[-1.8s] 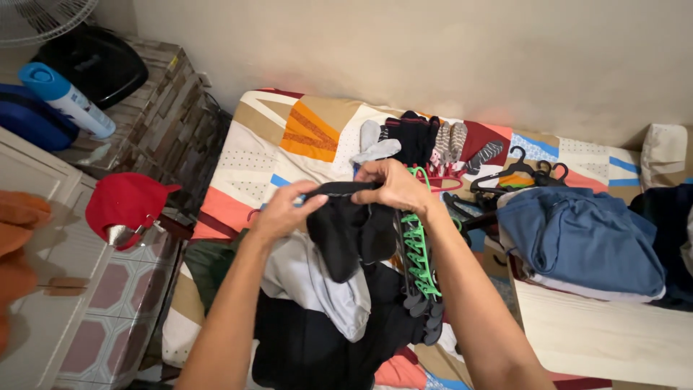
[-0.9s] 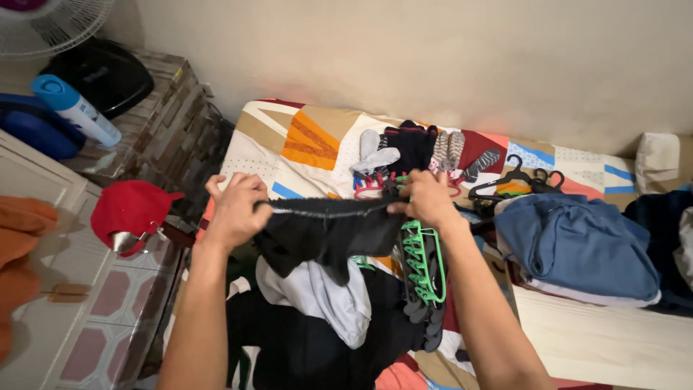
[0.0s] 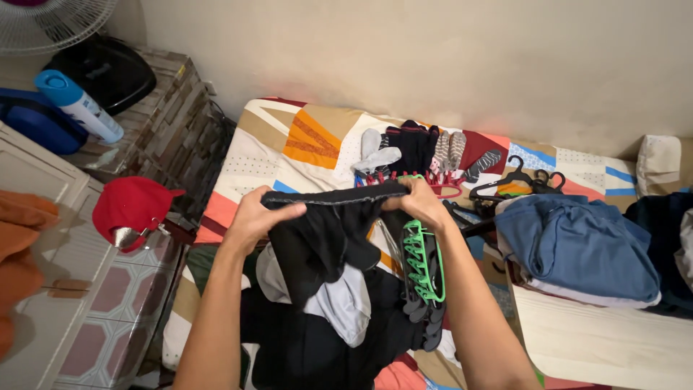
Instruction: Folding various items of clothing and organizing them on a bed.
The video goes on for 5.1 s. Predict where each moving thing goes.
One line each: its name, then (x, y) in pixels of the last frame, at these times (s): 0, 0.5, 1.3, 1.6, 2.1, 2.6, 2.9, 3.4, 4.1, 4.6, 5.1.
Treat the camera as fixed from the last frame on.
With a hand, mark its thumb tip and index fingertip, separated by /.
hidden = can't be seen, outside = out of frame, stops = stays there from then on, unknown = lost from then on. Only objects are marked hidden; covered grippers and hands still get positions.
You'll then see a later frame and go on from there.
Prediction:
black shorts: (325, 236) (332, 241) (345, 203) (343, 234) (333, 230) (339, 228) (349, 226) (355, 234) (333, 219) (400, 218) (529, 225)
left hand: (300, 207)/(287, 203) (300, 222)/(298, 221) (327, 215)/(321, 189) (328, 223)/(312, 210) (323, 208)/(325, 203) (327, 200)/(297, 169) (325, 237)/(332, 212) (320, 215)/(319, 217) (308, 217)/(333, 211) (355, 194)/(375, 187) (517, 204)/(506, 182)
right hand: (389, 205)/(390, 198) (381, 203)/(385, 194) (350, 199)/(344, 184) (367, 182)/(358, 165) (368, 243)/(363, 190) (380, 217)/(377, 188) (376, 242)/(376, 212) (355, 224)/(353, 200) (371, 210)/(383, 201) (436, 214)/(435, 201) (576, 203)/(577, 203)

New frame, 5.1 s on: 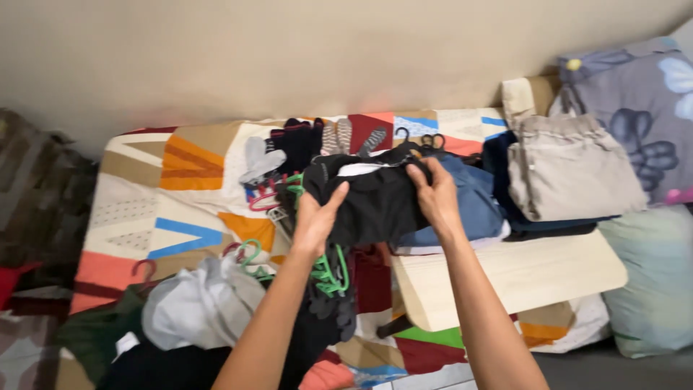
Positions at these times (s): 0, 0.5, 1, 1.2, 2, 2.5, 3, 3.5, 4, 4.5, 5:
black shorts: (370, 200) (438, 194) (441, 195) (436, 204) (429, 207) (430, 207) (462, 188) stops
light gray shorts: (200, 305) (200, 305) (200, 305) (200, 305) (200, 305) (200, 305) (200, 305) (200, 305) (206, 300) (224, 299) (215, 278)
left hand: (348, 185)/(340, 165) (425, 177)/(413, 163) (427, 186)/(428, 159) (447, 191)/(446, 169) (431, 201)/(438, 178) (432, 204)/(439, 179) (402, 196)/(400, 180) (242, 232)/(243, 220) (211, 260)/(212, 247) (237, 315)/(247, 298) (211, 243)/(208, 235)
right hand: (409, 167)/(414, 166) (488, 163)/(488, 163) (478, 181)/(486, 156) (456, 183)/(456, 165) (448, 193)/(449, 174) (448, 194)/(449, 173) (418, 186)/(413, 168) (259, 224)/(249, 215) (226, 250)/(216, 246) (254, 278)/(249, 271) (253, 236)/(241, 245)

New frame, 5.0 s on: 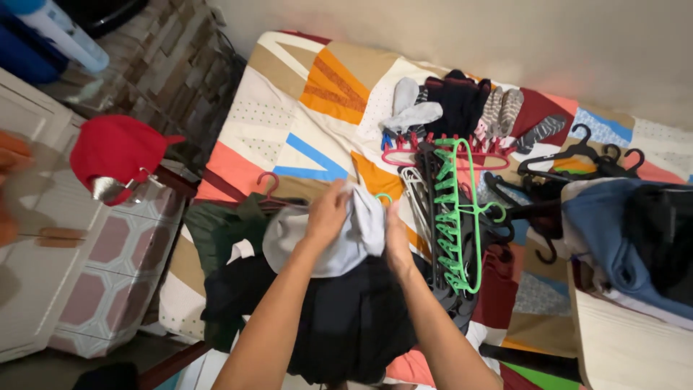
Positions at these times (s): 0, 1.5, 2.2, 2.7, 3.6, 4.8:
light gray shorts: (341, 233) (352, 206) (354, 206) (403, 255) (389, 217) (382, 212)
left hand: (346, 193)/(343, 183) (306, 186)/(292, 176) (307, 189)/(292, 161) (356, 266)/(377, 244) (369, 223)/(395, 225) (345, 185)/(341, 149)
right hand: (390, 203)/(370, 205) (425, 184)/(440, 174) (431, 179)/(438, 155) (425, 189)/(402, 157) (420, 229)/(412, 204) (432, 174)/(444, 152)

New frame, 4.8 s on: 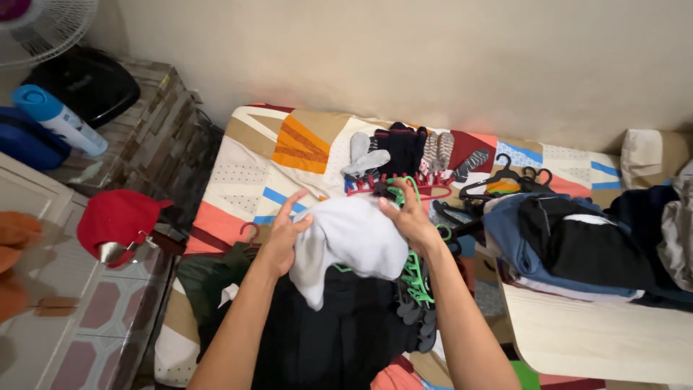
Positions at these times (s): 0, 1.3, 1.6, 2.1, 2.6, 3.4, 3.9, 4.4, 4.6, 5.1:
light gray shorts: (349, 238) (352, 271) (337, 248) (354, 235) (406, 228) (584, 244) (596, 250) (599, 246) (589, 247) (579, 246)
left hand: (313, 218)/(308, 191) (329, 235)/(321, 216) (310, 242)/(331, 240) (328, 233)/(356, 216) (339, 218)/(370, 204) (552, 220)/(538, 206) (569, 224)/(534, 204) (612, 231)/(607, 209) (597, 228)/(592, 209) (584, 237)/(586, 216)
right hand: (379, 201)/(387, 184) (350, 252)/(343, 241) (349, 256)/(330, 241) (388, 228)/(418, 202) (451, 238)/(450, 216) (642, 231)/(629, 224) (649, 239)/(652, 236) (624, 224)/(631, 204) (603, 221)/(603, 209) (595, 228)/(592, 217)

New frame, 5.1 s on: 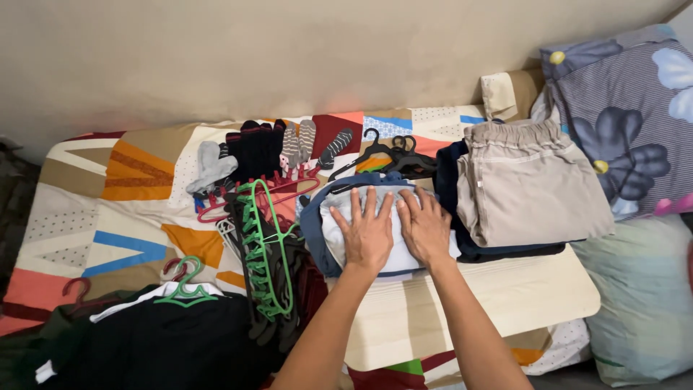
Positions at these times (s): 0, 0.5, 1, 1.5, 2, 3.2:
folded clothes stack with blue garment: (379, 273) (379, 273) (379, 273) (379, 273) (372, 273) (367, 265)
left hand: (390, 218)/(389, 195) (389, 224)/(389, 198) (386, 229)/(385, 201) (318, 250)/(320, 250) (326, 275)/(339, 269) (346, 264)/(349, 253)
right hand: (399, 205)/(402, 192) (401, 207)/(403, 193) (406, 216)/(410, 192) (384, 217)/(393, 194) (370, 217)/(378, 191) (370, 202)/(385, 183)

